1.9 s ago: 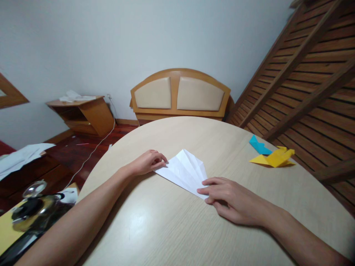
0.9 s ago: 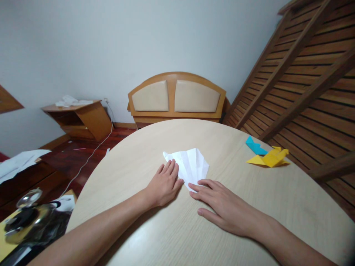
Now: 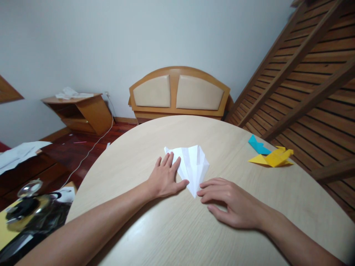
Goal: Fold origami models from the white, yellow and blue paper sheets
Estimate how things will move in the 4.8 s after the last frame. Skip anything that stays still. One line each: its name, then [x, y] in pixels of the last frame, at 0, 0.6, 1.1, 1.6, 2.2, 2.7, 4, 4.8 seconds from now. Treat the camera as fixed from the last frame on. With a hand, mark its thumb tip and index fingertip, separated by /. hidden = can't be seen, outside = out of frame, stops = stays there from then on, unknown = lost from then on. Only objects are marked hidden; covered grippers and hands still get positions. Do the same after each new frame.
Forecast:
white folded paper airplane: [190, 165] [196, 174] [196, 173] [196, 173] [196, 173] [198, 174] [202, 170] [205, 172]
left hand: [188, 182]/[180, 158] [187, 181]/[181, 160] [184, 175]/[184, 159] [185, 187]/[191, 169] [179, 163]/[167, 145] [190, 201]/[196, 174] [191, 195]/[199, 187] [188, 191]/[198, 189]
right hand: [210, 207]/[200, 206] [206, 208]/[190, 198] [206, 208]/[190, 200] [205, 209]/[190, 199] [206, 209]/[190, 198] [205, 208]/[190, 198] [208, 204]/[196, 183] [225, 193]/[207, 183]

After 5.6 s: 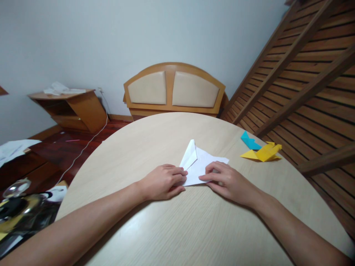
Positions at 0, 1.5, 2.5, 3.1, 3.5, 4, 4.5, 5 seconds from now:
white folded paper airplane: [199, 166] [199, 168] [202, 167] [202, 168] [201, 168] [203, 173] [203, 177] [202, 179]
left hand: [184, 189]/[186, 184] [181, 202]/[194, 188] [183, 196]/[186, 194] [184, 199]/[189, 193] [184, 200]/[189, 193] [186, 209]/[196, 202] [189, 215]/[197, 209] [192, 219]/[195, 208]
right hand: [207, 182]/[198, 181] [205, 183]/[204, 183] [190, 200]/[190, 200] [194, 198]/[191, 202] [201, 192]/[196, 196] [213, 186]/[212, 182] [206, 176]/[206, 170] [205, 176]/[204, 172]

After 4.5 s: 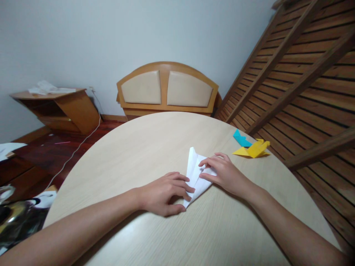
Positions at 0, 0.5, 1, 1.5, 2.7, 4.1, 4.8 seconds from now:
white folded paper airplane: [197, 175] [196, 177] [197, 177] [196, 178] [192, 179] [192, 179] [180, 167]
left hand: [184, 213]/[191, 206] [187, 217]/[190, 206] [190, 219]/[201, 201] [191, 221]/[203, 197] [183, 213]/[192, 208] [182, 211]/[192, 206] [178, 191]/[187, 189]
right hand: [200, 174]/[200, 168] [199, 174]/[198, 170] [199, 176]/[198, 171] [198, 173]/[197, 172] [213, 155]/[208, 148] [210, 158]/[205, 151] [195, 194]/[187, 195]

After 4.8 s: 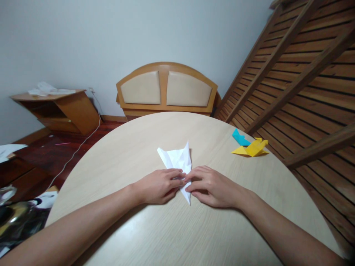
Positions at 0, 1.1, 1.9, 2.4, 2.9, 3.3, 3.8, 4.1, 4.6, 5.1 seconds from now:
white folded paper airplane: [180, 166] [177, 164] [176, 163] [176, 162] [176, 162] [176, 162] [181, 168] [182, 171] stops
left hand: [178, 190]/[187, 187] [177, 189]/[188, 182] [176, 189]/[188, 181] [177, 190]/[189, 179] [177, 191]/[188, 178] [177, 190]/[189, 176] [177, 198]/[192, 188] [177, 200]/[192, 191] [176, 201]/[193, 192] [176, 203]/[193, 193]
right hand: [194, 192]/[187, 193] [203, 201]/[204, 209] [206, 202]/[206, 211] unknown

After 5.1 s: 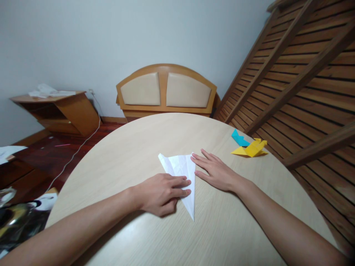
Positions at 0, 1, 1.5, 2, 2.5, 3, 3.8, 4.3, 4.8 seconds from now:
left hand: [176, 203]/[193, 194] [178, 210]/[183, 205] [179, 205]/[186, 197] [179, 203]/[187, 192] stops
right hand: [195, 173]/[189, 159] [205, 168]/[209, 173] [207, 158]/[198, 154] [194, 184]/[188, 164] [195, 174]/[190, 156] [187, 188]/[189, 160] [184, 210]/[180, 172] [183, 212]/[183, 169] [183, 206]/[181, 168]

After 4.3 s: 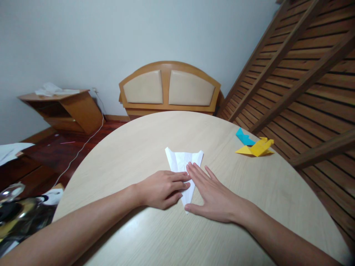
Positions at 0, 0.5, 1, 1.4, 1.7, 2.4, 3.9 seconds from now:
white folded paper airplane: [184, 169] [184, 170] [184, 170] [184, 169] [185, 170] [185, 170] [166, 164]
left hand: [181, 196]/[192, 189] [181, 196]/[192, 190] [181, 196]/[192, 190] [181, 196]/[192, 189] [181, 197]/[192, 189] [181, 196]/[192, 190] [181, 177]/[172, 179]
right hand: [186, 211]/[186, 168] [186, 205]/[184, 167] [187, 202]/[185, 168] [188, 207]/[188, 163] unknown

